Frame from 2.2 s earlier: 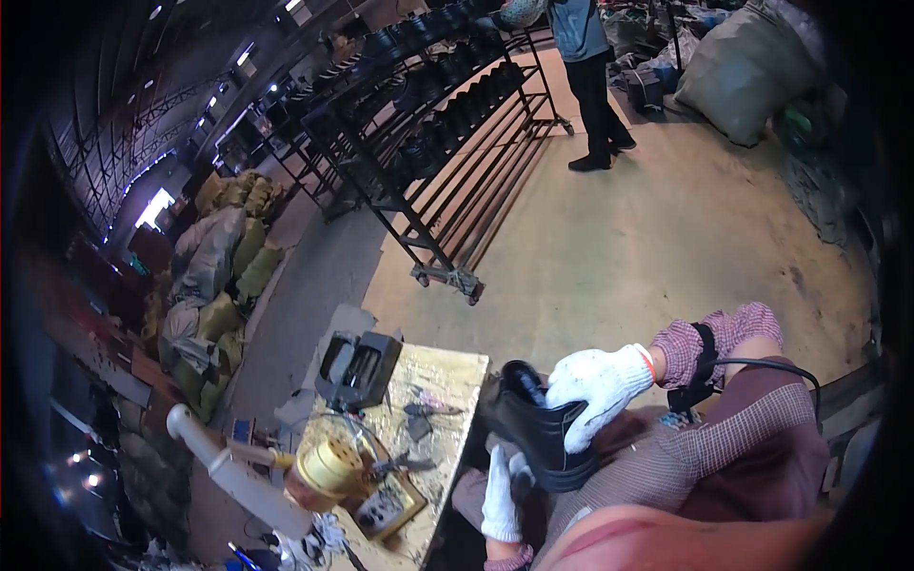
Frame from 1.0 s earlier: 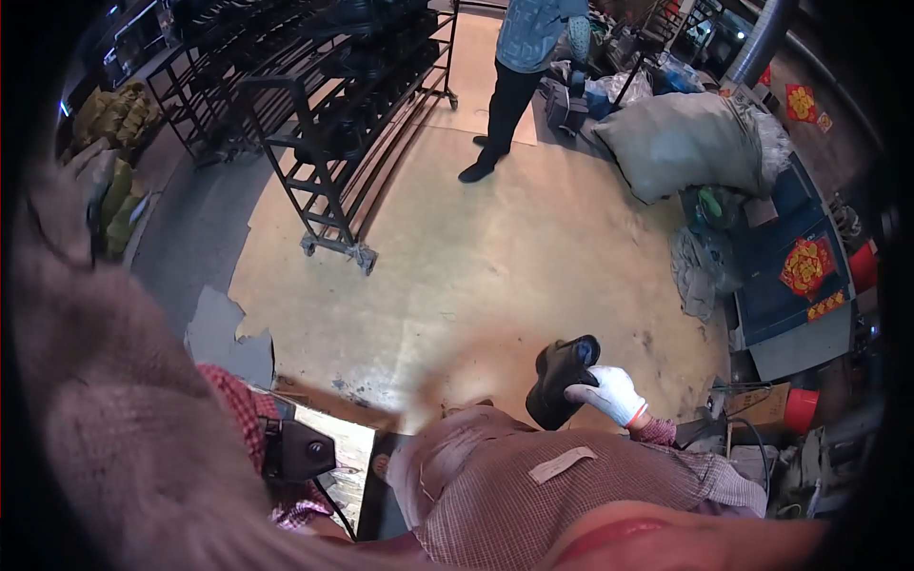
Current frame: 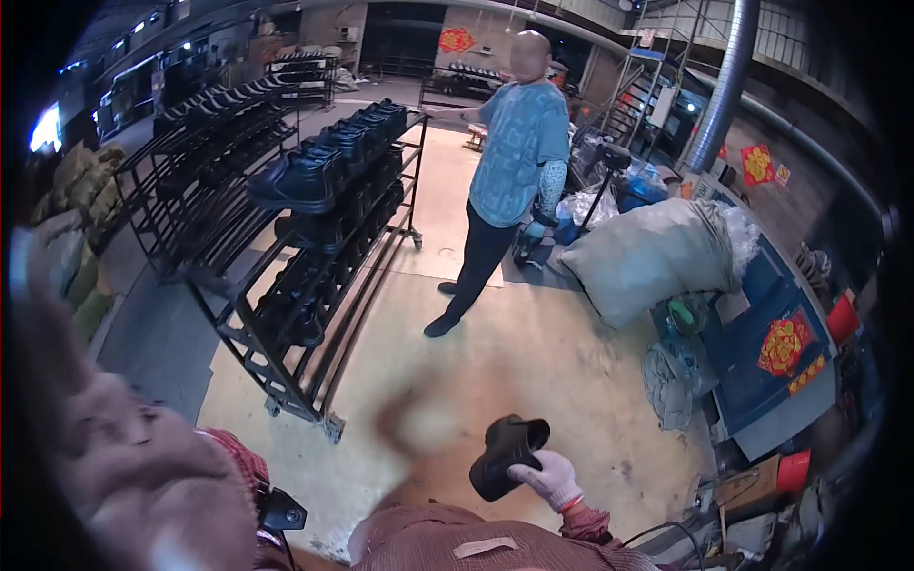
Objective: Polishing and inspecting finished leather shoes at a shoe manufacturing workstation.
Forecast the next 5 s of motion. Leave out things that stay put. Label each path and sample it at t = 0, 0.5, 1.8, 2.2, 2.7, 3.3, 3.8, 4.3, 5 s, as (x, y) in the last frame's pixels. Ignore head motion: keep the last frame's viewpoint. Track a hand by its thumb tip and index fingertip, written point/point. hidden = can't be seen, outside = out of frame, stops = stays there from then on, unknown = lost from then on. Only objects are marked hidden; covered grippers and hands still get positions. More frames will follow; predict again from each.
black leather shoe: (506, 455) (528, 296) (513, 224) (481, 181) (481, 181) hidden hidden hidden hidden
black wheeled shoe rack: (317, 257) (317, 257) (317, 257) (317, 257) (317, 257) (317, 257) (317, 257) (325, 215) (326, 225)
left hand: (309, 416)/(201, 297) (353, 446)/(319, 428) (368, 391)/(341, 378) (350, 394)/(324, 383) (371, 392)/(351, 377) (367, 361)/(349, 335) (233, 316)/(204, 317) (241, 308)/(209, 311) (315, 315)/(290, 287)
right hand: (511, 470)/(523, 466) (532, 308)/(544, 309) (513, 203)/(522, 210) (456, 268)/(453, 257) (505, 436)/(508, 435) (495, 464)/(498, 467) (478, 431)/(478, 428) (484, 471)/(489, 472) (467, 507)/(473, 503)

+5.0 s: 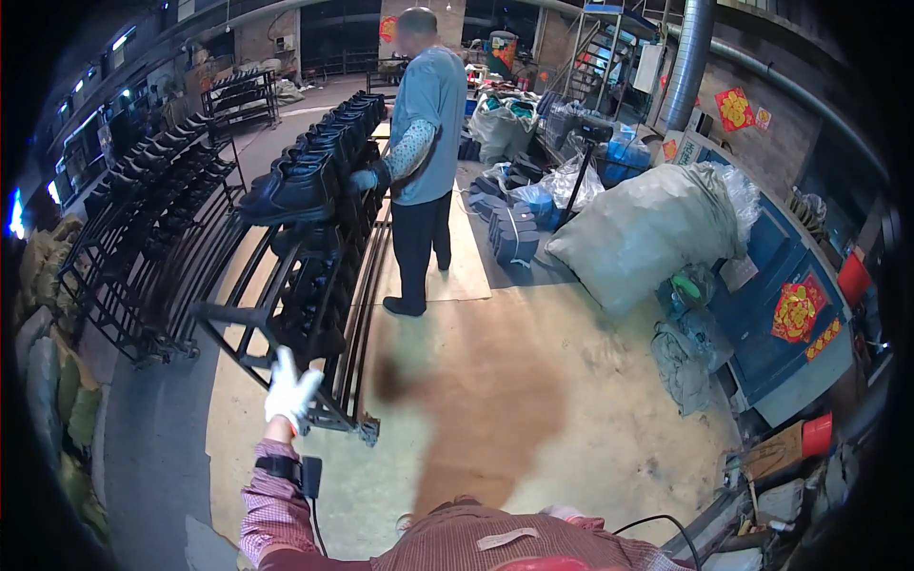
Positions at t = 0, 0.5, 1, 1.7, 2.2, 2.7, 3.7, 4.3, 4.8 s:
black wheeled shoe rack: (307, 264) (353, 162) stops
black wheeled shoe rack: (164, 240) (164, 240) (164, 240) (164, 240) (164, 240) (164, 240) (191, 239) (216, 236) (232, 238)
left hand: (322, 378)/(282, 349) (361, 554)/(348, 560) (282, 474)/(277, 482) (175, 391)/(165, 395) (238, 481)/(232, 480) (144, 375)/(149, 386) (113, 269)/(122, 270) (142, 264)/(162, 267) (174, 190)/(175, 195)
right hand: (533, 526)/(535, 518) (520, 508)/(521, 499) (395, 434)/(396, 428) (343, 375)/(349, 373) (213, 344)/(216, 344) (128, 287)/(131, 268) (140, 284)/(143, 284) (180, 267)/(193, 255) (149, 249)/(157, 238)

